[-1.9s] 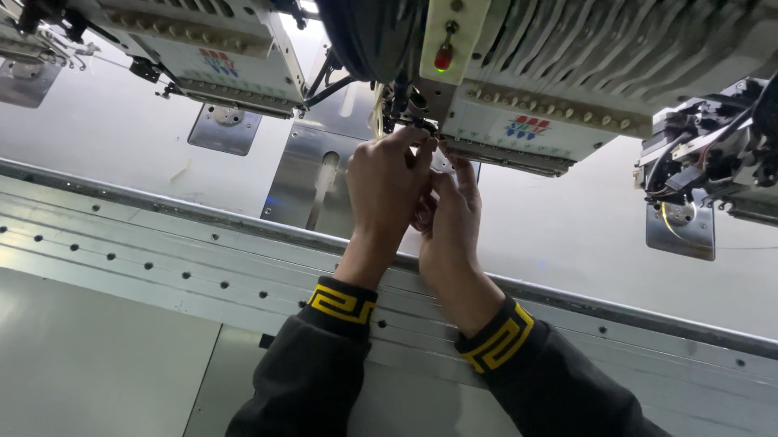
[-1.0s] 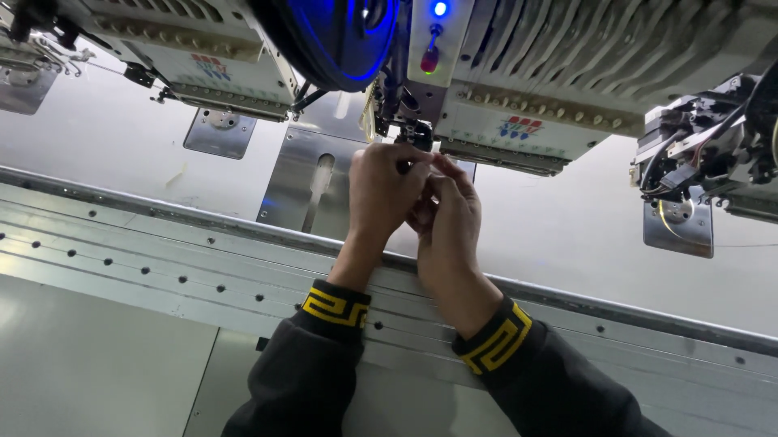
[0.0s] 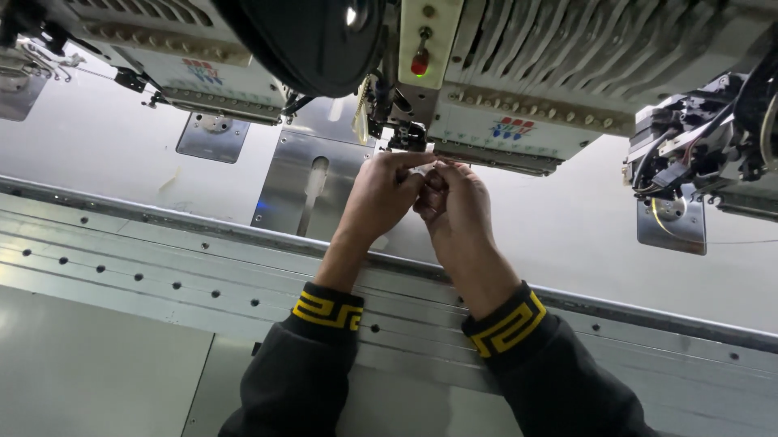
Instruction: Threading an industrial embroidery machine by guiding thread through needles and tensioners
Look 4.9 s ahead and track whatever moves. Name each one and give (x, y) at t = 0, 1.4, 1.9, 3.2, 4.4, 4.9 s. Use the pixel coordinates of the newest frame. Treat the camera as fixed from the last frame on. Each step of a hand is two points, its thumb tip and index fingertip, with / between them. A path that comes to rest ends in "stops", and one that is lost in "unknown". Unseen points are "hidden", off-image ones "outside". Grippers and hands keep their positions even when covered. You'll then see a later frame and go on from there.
left hand: (415, 178)/(437, 153) (411, 140)/(397, 140) (404, 140)/(388, 122) (407, 139)/(394, 139) (432, 156)/(429, 155) (428, 173)/(435, 165)
right hand: (436, 163)/(438, 168) (444, 159)/(440, 162) (452, 156)/(445, 159) (415, 178)/(416, 140) (434, 179)/(438, 155) (440, 172)/(432, 151)

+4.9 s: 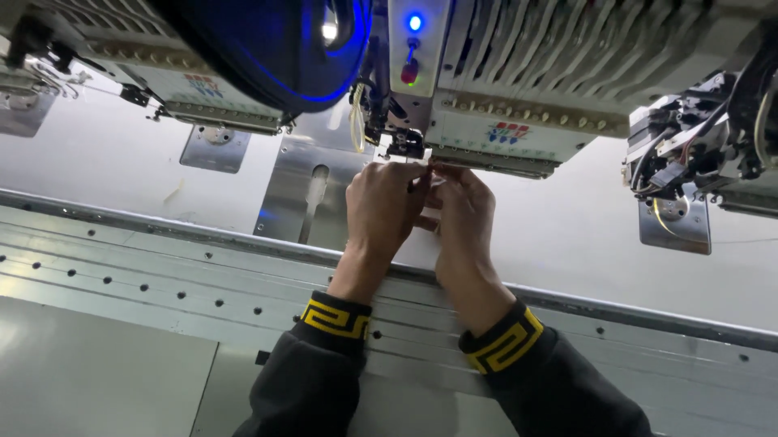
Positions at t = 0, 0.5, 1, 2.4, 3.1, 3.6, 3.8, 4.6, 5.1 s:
left hand: (423, 184)/(431, 176) (425, 192)/(433, 183) (419, 182)/(424, 171) (420, 190)/(434, 163) (410, 147)/(392, 149) (394, 149)/(385, 150) (406, 150)/(394, 150) (396, 151)/(387, 141) (403, 152)/(392, 154)
right hand: (434, 184)/(426, 163) (434, 179)/(425, 159) (439, 182)/(427, 159) (441, 200)/(433, 165) (435, 196)/(427, 164) (437, 199)/(428, 165) (437, 198)/(429, 166) (443, 182)/(441, 169) (447, 172)/(451, 168)

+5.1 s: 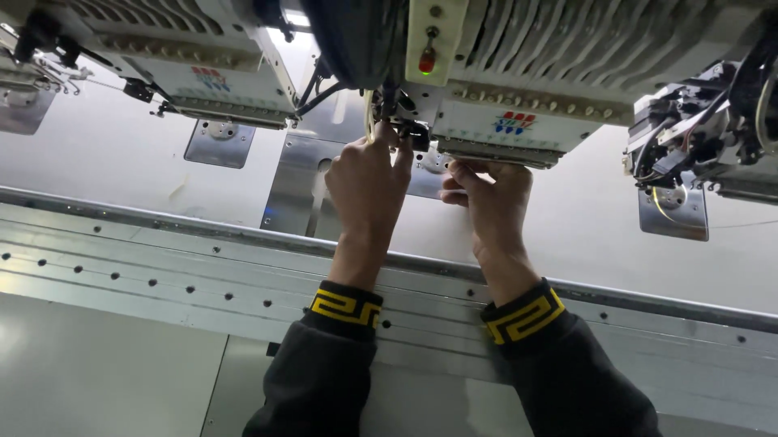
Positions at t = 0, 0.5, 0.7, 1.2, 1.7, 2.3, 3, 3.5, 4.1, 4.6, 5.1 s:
thin pale gold thread: hidden hidden hidden hidden hidden hidden hidden (442, 162) (443, 163) (462, 164) (472, 175)
left hand: (405, 144)/(394, 146) (398, 143)/(385, 138) (404, 145)/(392, 139) (393, 146)/(381, 130) (398, 144)/(386, 124) (396, 143)/(385, 136) (405, 146)/(394, 147) (400, 145)/(389, 145) (407, 155)/(404, 149) (412, 162)/(424, 150) (412, 162)/(426, 151)
right hand: (449, 163)/(453, 159) (457, 163)/(457, 160) (458, 167)/(459, 160) (460, 167)/(459, 163) (454, 176)/(445, 164) (457, 181)/(436, 161) (457, 190)/(436, 167) (469, 188)/(450, 170) (474, 185)/(457, 168) (484, 187)/(471, 172) (492, 183)/(478, 189)

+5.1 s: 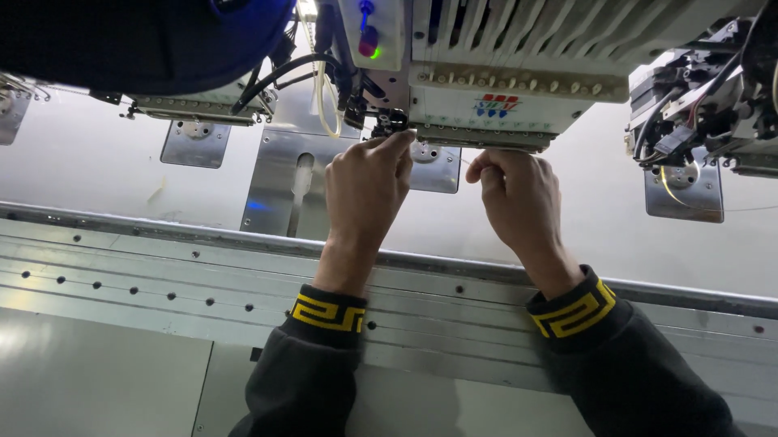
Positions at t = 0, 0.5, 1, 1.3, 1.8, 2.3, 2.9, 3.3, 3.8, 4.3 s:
thin pale gold thread: (466, 161) (457, 154) (453, 153) (448, 152) (448, 152) (446, 156) (444, 156) (443, 156) hidden hidden
left hand: (401, 151)/(415, 138) (400, 151)/(413, 139) (395, 149)/(409, 139) (397, 150)/(411, 138) (400, 149)/(411, 143) (405, 140)/(418, 156) (409, 132)/(419, 153) (409, 137)/(421, 155) (408, 139)/(419, 158) (405, 136)/(415, 157)
right hand: (488, 168)/(473, 176) (475, 170)/(467, 159) (470, 169)/(473, 161) (459, 171)/(463, 168) (459, 174)/(465, 171) (460, 173)/(468, 171) (458, 172)/(463, 171) (456, 174)/(459, 170) (462, 173)/(469, 170) (463, 169)/(471, 166)

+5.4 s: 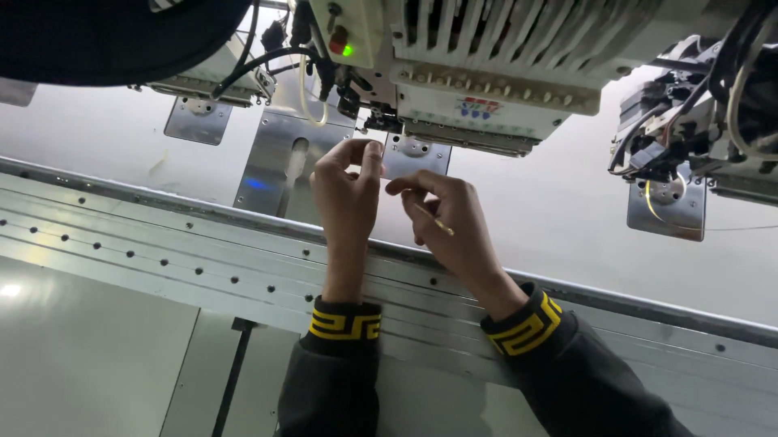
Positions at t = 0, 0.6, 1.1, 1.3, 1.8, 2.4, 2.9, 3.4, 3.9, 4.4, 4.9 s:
thin pale gold thread: (435, 220) (393, 176) (399, 171) (400, 172) (407, 154) (422, 191) (450, 262) (476, 231) (478, 193) (488, 177) (482, 181)
left hand: (373, 144)/(383, 146) (380, 132)/(374, 129) (380, 130)/(377, 132) (379, 130)/(376, 132) (377, 137)/(378, 132) (415, 181)/(422, 181) (473, 287)/(468, 306) (473, 243)/(474, 229) (478, 174)/(478, 172) (489, 155)/(489, 166) (480, 162)/(481, 172)
right hand: (406, 196)/(385, 190) (400, 187)/(395, 194) (403, 185)/(399, 193) (402, 184)/(398, 193) (417, 173)/(415, 181) (429, 192)/(424, 199) (476, 184)/(460, 191) (478, 188)/(464, 193) (494, 194)/(487, 202) (507, 192)/(495, 189) (499, 194)/(489, 191)

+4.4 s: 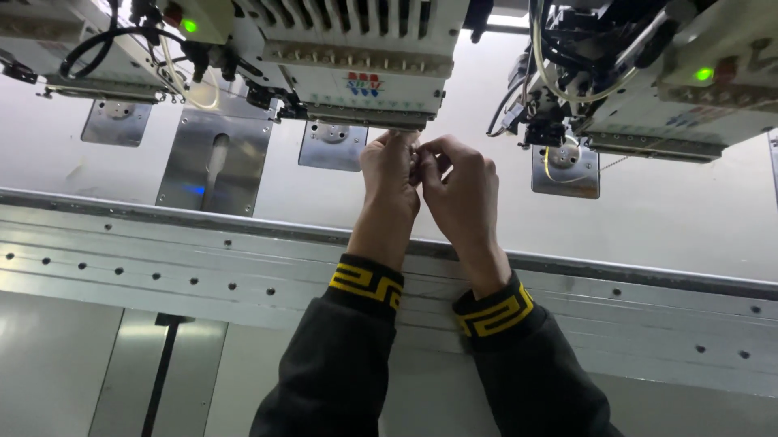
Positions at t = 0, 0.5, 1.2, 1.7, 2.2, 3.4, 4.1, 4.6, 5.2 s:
thin pale gold thread: (415, 146) (410, 150) (421, 178) (398, 164) (410, 175) hidden hidden hidden hidden
left hand: (418, 128)/(419, 138) (411, 135)/(413, 144) (417, 191)/(420, 188) (392, 155)/(397, 151) (398, 170)/(412, 168) (422, 196)/(419, 208) (421, 199)/(405, 214) (412, 186)/(417, 191) (328, 135)/(328, 126)
right hand: (427, 154)/(417, 153) (421, 157)/(413, 156) (423, 147)/(420, 136) (407, 181)/(398, 174) (421, 175)/(416, 188) (432, 135)/(413, 129) (425, 138)/(410, 128) (410, 135)/(392, 125) (354, 167)/(339, 179)

